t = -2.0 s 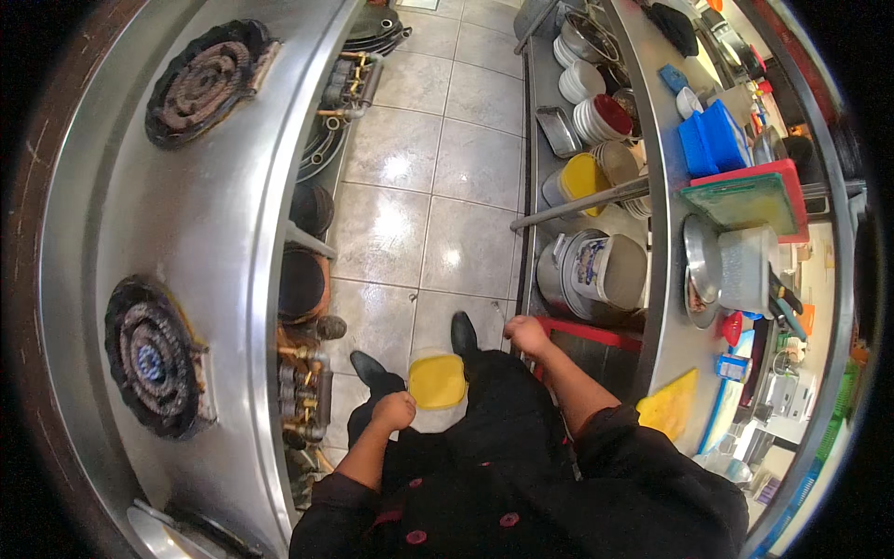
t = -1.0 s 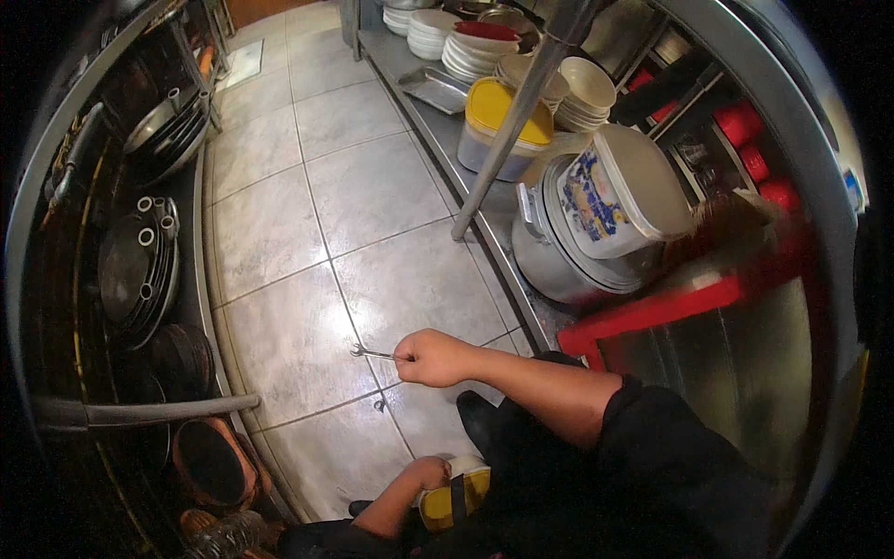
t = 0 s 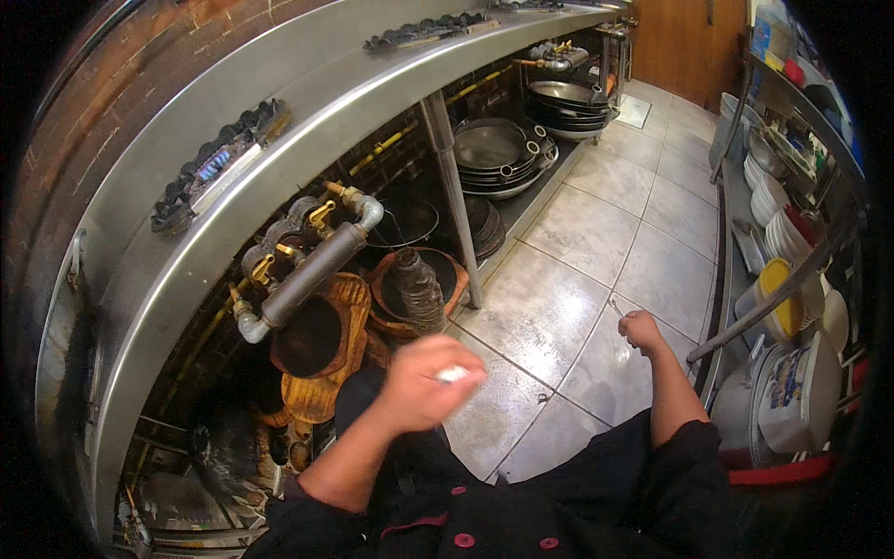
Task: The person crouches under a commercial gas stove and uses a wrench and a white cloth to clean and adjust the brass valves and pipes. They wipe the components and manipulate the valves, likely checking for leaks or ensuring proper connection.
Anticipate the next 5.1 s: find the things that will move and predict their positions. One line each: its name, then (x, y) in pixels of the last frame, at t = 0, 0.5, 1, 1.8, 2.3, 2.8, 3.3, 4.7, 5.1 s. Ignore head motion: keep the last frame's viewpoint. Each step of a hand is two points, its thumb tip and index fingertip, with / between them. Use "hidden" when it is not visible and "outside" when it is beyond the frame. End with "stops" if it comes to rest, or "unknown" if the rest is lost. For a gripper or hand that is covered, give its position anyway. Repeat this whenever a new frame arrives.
small steel combination wrench: (620, 316) (617, 319) (623, 320) (617, 326) (618, 328) (614, 323) (628, 330) (643, 337) (630, 327)
white cloth: (451, 375) (394, 285) (401, 262) (397, 270) (414, 256) (415, 241) (486, 276) (486, 330) (478, 339)
grimy dark plastic bottle: (418, 291) (418, 291) (418, 291) (418, 291) (430, 269) (436, 259) (502, 308) (498, 312) (486, 314)
left hand: (480, 377)/(478, 369) (384, 236)/(379, 234) (376, 211)/(382, 217) (365, 222)/(362, 220) (387, 202)/(383, 205) (396, 188)/(401, 192) (498, 266)/(495, 266) (493, 299)/(487, 305) (493, 320)/(497, 321)
right hand: (624, 326)/(624, 331) (619, 330)/(623, 336) (626, 332)/(628, 338) (620, 336)/(623, 340) (620, 335)/(621, 340) (619, 336)/(621, 340) (631, 337)/(633, 343) (646, 349)/(646, 355) (636, 338)/(636, 345)

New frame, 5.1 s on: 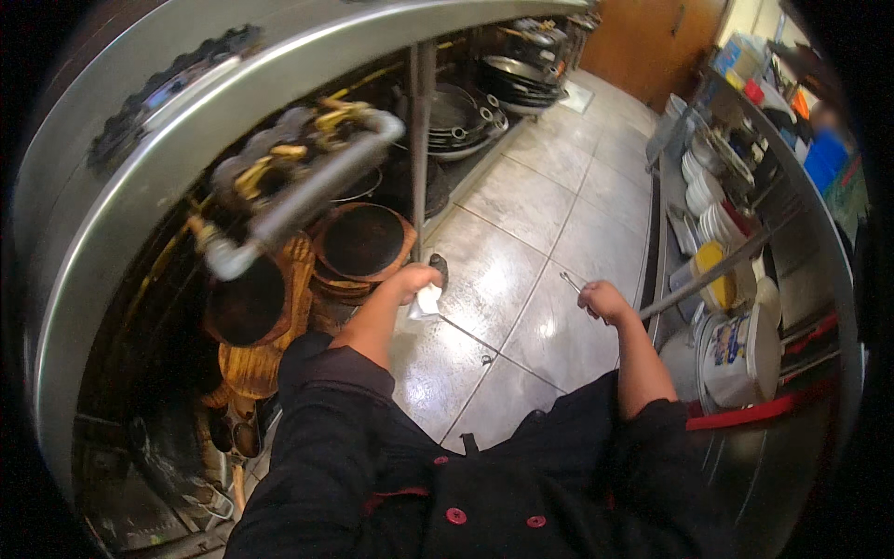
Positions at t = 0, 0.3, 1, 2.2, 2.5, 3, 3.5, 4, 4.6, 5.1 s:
small steel combination wrench: (577, 288) (588, 291) (583, 277) (541, 265) (544, 264) (527, 264) (531, 264) (521, 259) (530, 263) (525, 266)
white cloth: (426, 300) (461, 248) (413, 178) (334, 184) (340, 271) (212, 169) hidden hidden (284, 291) (296, 287)
left hand: (441, 280)/(444, 282) (456, 242)/(460, 222) (406, 178)/(409, 160) (269, 192)/(294, 169) (308, 244)/(320, 229) (249, 162)/(219, 162) (305, 163)/(272, 163) (146, 277)/(155, 299) (246, 251)/(264, 249) (245, 251)/(259, 240)
right hand: (583, 299)/(582, 305) (596, 297)/(595, 305) (588, 278)/(588, 286) (546, 270)/(547, 277) (548, 267)/(548, 275) (534, 266)/(532, 272) (538, 272)/(539, 279) (525, 269)/(529, 277) (533, 271)/(535, 277) (531, 278)/(534, 282)

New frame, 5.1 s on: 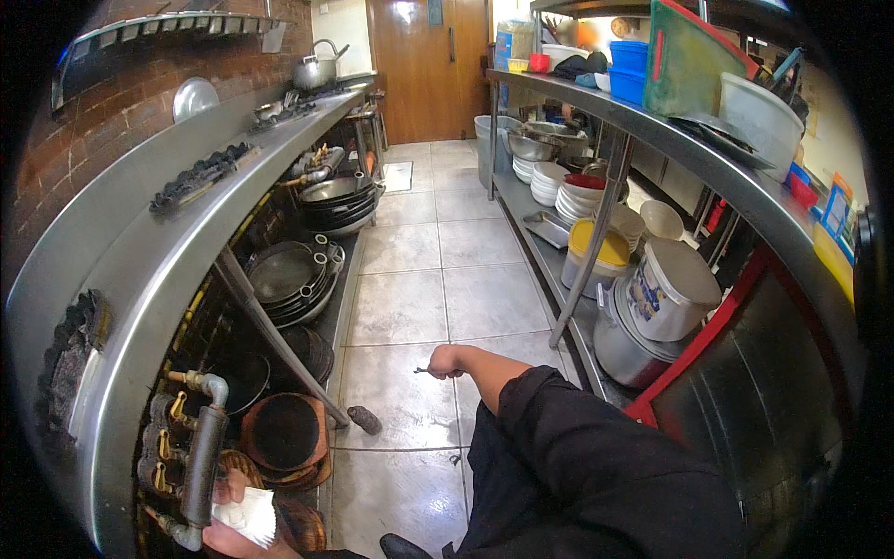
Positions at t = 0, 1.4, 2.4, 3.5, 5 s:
small steel combination wrench: (427, 370) (342, 444) (290, 466) (294, 481) (168, 451)
white cloth: (247, 516) (355, 476) (323, 502) (291, 548) (210, 475)
left hand: (194, 504)/(197, 494) (325, 440)/(337, 438) (268, 465)/(287, 459) (304, 503)/(302, 504) (158, 446)/(180, 455)
right hand: (439, 376)/(444, 378) (379, 444)/(371, 449) (343, 443)/(347, 446) (339, 447)/(334, 457) (377, 397)/(379, 402)

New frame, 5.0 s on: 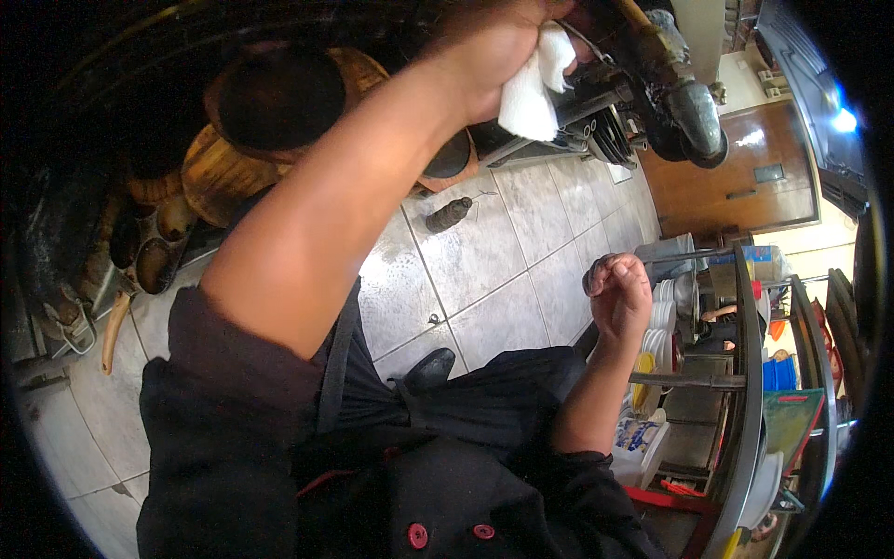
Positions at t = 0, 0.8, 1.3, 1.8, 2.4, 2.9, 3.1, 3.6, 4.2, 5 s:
small steel combination wrench: (576, 34) (524, 29) (556, 68) (580, 103) (560, 122) hidden hidden hidden (597, 265) (582, 258)
white cloth: (535, 87) (619, 131) (561, 121) (587, 193) (574, 207) (570, 204) (568, 207) (478, 252) (401, 127) (490, 137)
left hand: (571, 17)/(582, 55) (606, 35)/(603, 54) (566, 51)/(586, 66) (592, 85)/(605, 82) (547, 85)/(553, 100) (556, 91)/(562, 79) (556, 95)/(561, 73) (522, 209)/(514, 216) (404, 37)/(414, 39) (513, 61)/(526, 75)
right hand: (622, 270)/(616, 272) (605, 277)/(599, 278) (600, 277)/(594, 280) (580, 276)/(577, 279) (724, 213)/(717, 215) (681, 43)/(681, 46) (692, 40)/(691, 39) (593, 202)/(574, 205) (613, 242)/(597, 246) (601, 232)/(582, 241)

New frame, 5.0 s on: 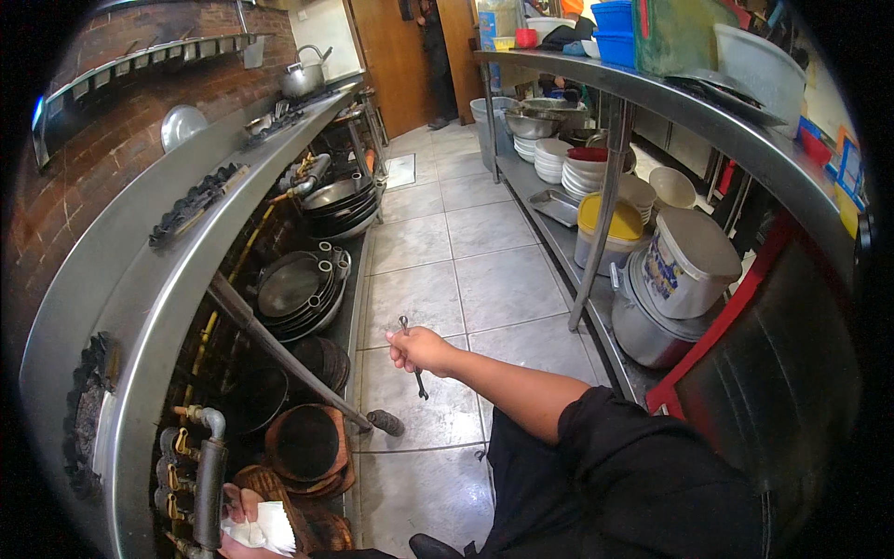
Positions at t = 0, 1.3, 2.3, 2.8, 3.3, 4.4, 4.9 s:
small steel combination wrench: (413, 358) (415, 368) (413, 371) stops
white cloth: (263, 528) (270, 528) (266, 527) (277, 527) (284, 526) (282, 529) (274, 526)
left hand: (216, 508)/(222, 503) (214, 524)/(221, 503) (216, 533)/(226, 517) (212, 543)/(217, 510) (211, 519)/(219, 505) (207, 524)/(217, 504) (214, 529)/(218, 501)
right hand: (388, 333)/(396, 355) (384, 348)/(397, 369) (378, 356)/(396, 375) (386, 358)/(401, 375) (388, 357)/(404, 376) (389, 361)/(405, 377) (382, 365)/(401, 381)

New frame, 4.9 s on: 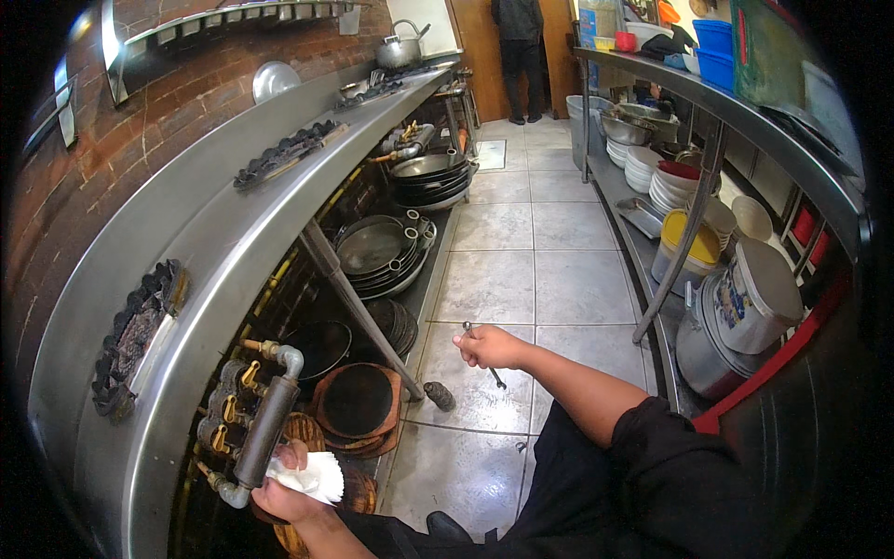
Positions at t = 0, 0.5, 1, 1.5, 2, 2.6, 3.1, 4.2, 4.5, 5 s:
small steel combination wrench: (485, 355) (484, 359) (441, 330) (315, 352) (300, 354) (322, 454) (313, 387) (315, 378) (302, 460) (397, 357)
white cloth: (311, 477) (310, 477) (309, 531) hidden hidden outside outside outside (279, 537) (334, 443)
left hand: (247, 469)/(260, 443) (246, 463)/(263, 446) (251, 507)/(271, 503) (72, 450)/(76, 466) (89, 463)/(88, 474) outside outside (272, 555)/(267, 555) (243, 483)/(245, 477) (269, 433)/(269, 405)
right hand: (454, 339)/(469, 359) (453, 341)/(468, 361) (419, 306)/(443, 339) (310, 335)/(299, 358) (297, 337)/(287, 363) (296, 428)/(298, 417) (310, 377)/(285, 394) (317, 367)/(288, 385) (295, 472)/(282, 433) (400, 364)/(384, 350)

